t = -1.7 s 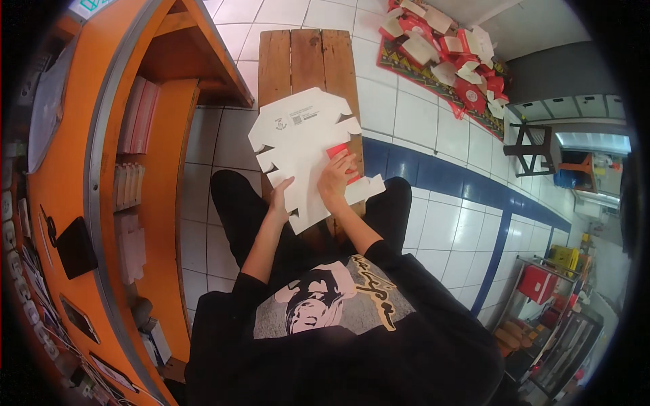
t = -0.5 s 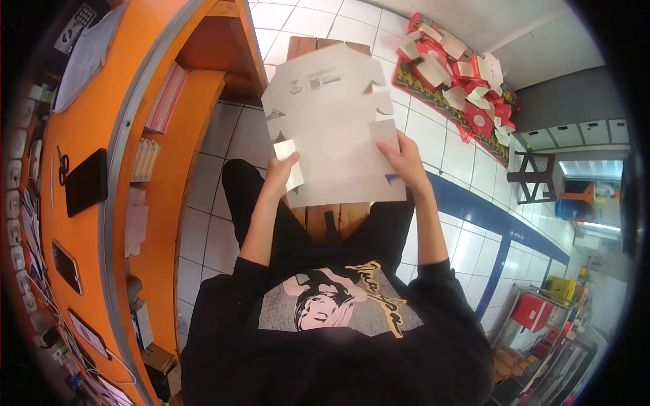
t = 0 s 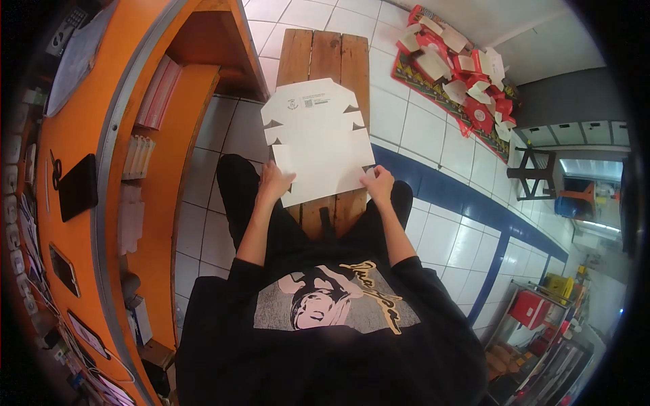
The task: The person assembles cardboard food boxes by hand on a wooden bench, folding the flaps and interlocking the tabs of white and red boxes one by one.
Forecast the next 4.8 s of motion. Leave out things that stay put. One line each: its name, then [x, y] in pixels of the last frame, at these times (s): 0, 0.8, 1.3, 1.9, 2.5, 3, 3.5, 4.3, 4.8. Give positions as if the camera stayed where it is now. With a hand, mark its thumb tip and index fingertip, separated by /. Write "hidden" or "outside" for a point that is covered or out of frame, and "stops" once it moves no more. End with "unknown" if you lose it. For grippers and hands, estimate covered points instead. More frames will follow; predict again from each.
stack of flat white box blanks: [319, 142] [320, 130] [322, 130] [323, 130] [324, 123] [327, 155] [333, 146] [330, 154] [337, 176]
left hand: [292, 178]/[274, 165] [279, 172]/[266, 164] [288, 169]/[285, 162] [296, 176]/[292, 154] [307, 158]/[300, 153] [318, 183]/[318, 168] [308, 173]/[306, 173] [293, 183]/[298, 176] [298, 166]/[287, 153]
right hand: [363, 178]/[368, 176] [346, 178]/[352, 178] [348, 174]/[354, 171] [331, 179]/[328, 163] [334, 156]/[329, 152] [342, 211]/[339, 203] [360, 144]/[360, 140] [374, 175]/[370, 171] [367, 164]/[374, 159]

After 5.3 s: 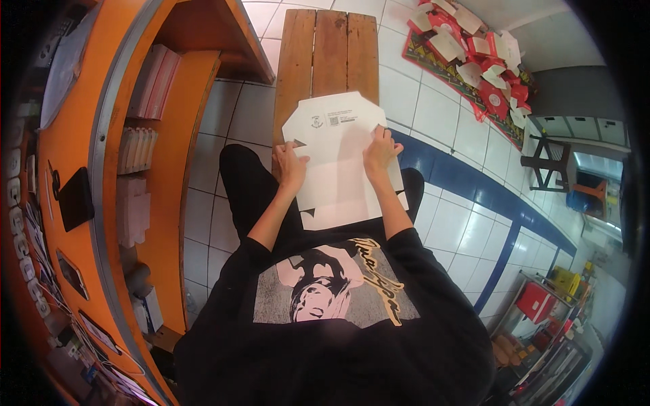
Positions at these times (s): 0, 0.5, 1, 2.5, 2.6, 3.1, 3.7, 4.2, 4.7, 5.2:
stack of flat white box blanks: [339, 160] [338, 158] [340, 158] [343, 135] [344, 134] [329, 115] [315, 116] [316, 137] [324, 133] [336, 144]
left hand: [306, 160]/[295, 146] [310, 166]/[301, 150] [307, 166]/[294, 149] [310, 107]/[304, 101] [306, 108]/[296, 98] [327, 122]/[329, 104] [338, 128]/[342, 107] [332, 137]/[330, 124] [319, 140]/[311, 116] [305, 146]/[284, 126]
right hand: [372, 141]/[377, 131] [377, 140]/[384, 138] [375, 137]/[379, 138] [365, 135]/[376, 129] [366, 128]/[382, 120] [358, 88]/[366, 67] [351, 87]/[351, 71] [352, 134]/[349, 130] [382, 128]/[407, 123] [363, 156]/[391, 146]

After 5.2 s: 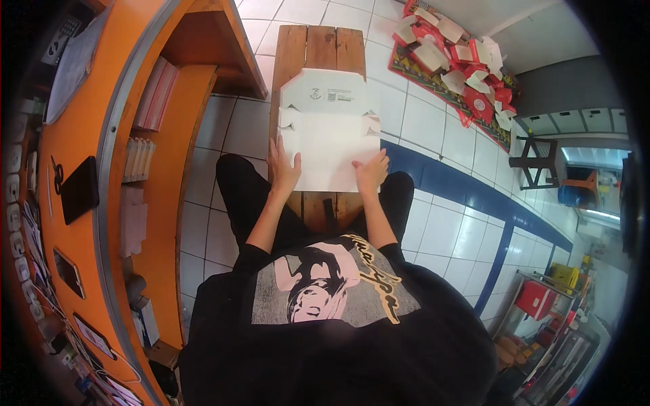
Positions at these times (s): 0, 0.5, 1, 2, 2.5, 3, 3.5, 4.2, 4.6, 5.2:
red and white cardboard food box: hidden [334, 119] [329, 134] [345, 222] [333, 239] [348, 210] [335, 209] [347, 248] [346, 214] [338, 207]
left hand: [299, 154]/[279, 135] [345, 140]/[338, 134] [312, 110]/[318, 107] [328, 229]/[336, 215] [333, 261]/[337, 253] [324, 205]/[326, 182] [341, 230]/[343, 220] [342, 239]/[349, 245] [330, 192]/[340, 193] [328, 188]/[323, 165]
right hand: [355, 163]/[381, 152] [343, 159]/[344, 150] [330, 174]/[333, 145] [350, 181]/[347, 161] [349, 253]/[346, 243] [346, 221]/[362, 187] [399, 161]/[407, 145] [362, 221]/[362, 212] [352, 219]/[364, 192] [358, 213]/[360, 201]

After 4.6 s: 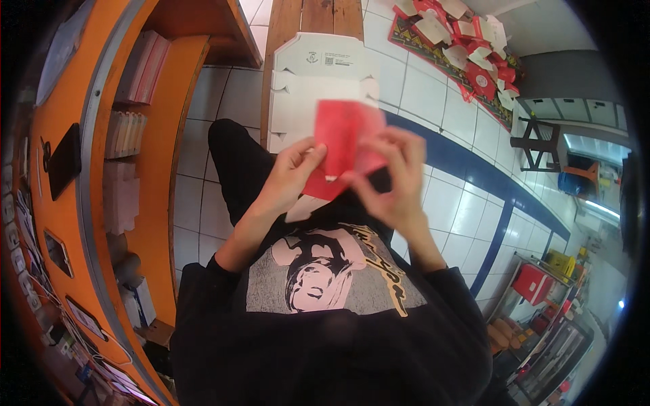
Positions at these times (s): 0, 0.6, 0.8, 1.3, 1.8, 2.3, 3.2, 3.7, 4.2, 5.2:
red and white cardboard food box: [338, 152] [324, 130] [319, 132] [323, 115] [339, 102] [366, 131] [519, 90] stops
red and white cardboard food box: hidden hidden hidden hidden hidden hidden hidden [290, 79] [300, 123] [305, 115]
left hand: [324, 149]/[335, 151] [321, 142]/[315, 117] [323, 146]/[320, 127] [346, 173]/[341, 146] [361, 167]/[349, 135] [317, 97]/[299, 67] [236, 403]/outside [306, 92]/[299, 86] [279, 96]/[277, 89] [289, 109]/[303, 102]
right hand: [348, 177]/[361, 146] [355, 169]/[356, 153] [357, 173]/[348, 154] [352, 156]/[372, 112] [388, 163]/[388, 112] [421, 129]/[410, 112] [352, 124]/[386, 111] [318, 143]/[318, 123] [290, 197]/[283, 168] [316, 175]/[313, 151]

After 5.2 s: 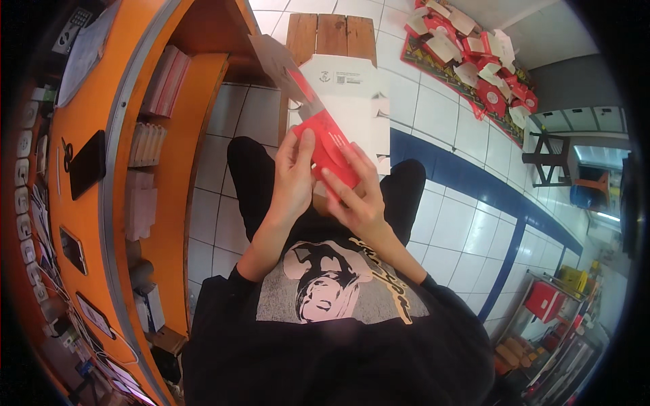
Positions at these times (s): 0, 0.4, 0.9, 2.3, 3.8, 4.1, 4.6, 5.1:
red and white cardboard food box: [320, 137] [336, 185] [329, 211] [332, 192] [322, 152] [317, 149] [328, 149] [335, 134]
left hand: [305, 131]/[318, 124] [334, 200]/[337, 174] [337, 249]/[342, 231] [333, 216]/[331, 210] [317, 143]/[318, 128] [329, 164]/[327, 145] [355, 184]/[351, 161] [372, 197]/[367, 171]
right hand: [329, 193]/[327, 171] [366, 171]/[364, 152] [349, 239]/[344, 223] [378, 194]/[372, 187] [352, 188]/[361, 176] [357, 184]/[354, 169] [353, 186]/[376, 133] [386, 182]/[381, 147]

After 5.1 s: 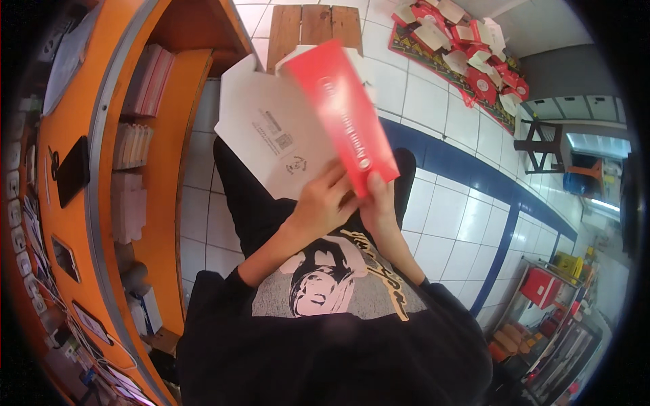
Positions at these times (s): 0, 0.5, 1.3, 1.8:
red and white cardboard food box: [315, 124] [393, 132] [496, 56] [496, 56]
left hand: [360, 187]/[353, 161] [323, 129]/[302, 100] [274, 135]/[271, 124] [309, 113]/[308, 105]
right hand: [373, 172]/[368, 137] [450, 129]/[431, 117] [350, 134]/[377, 122] [316, 153]/[317, 139]

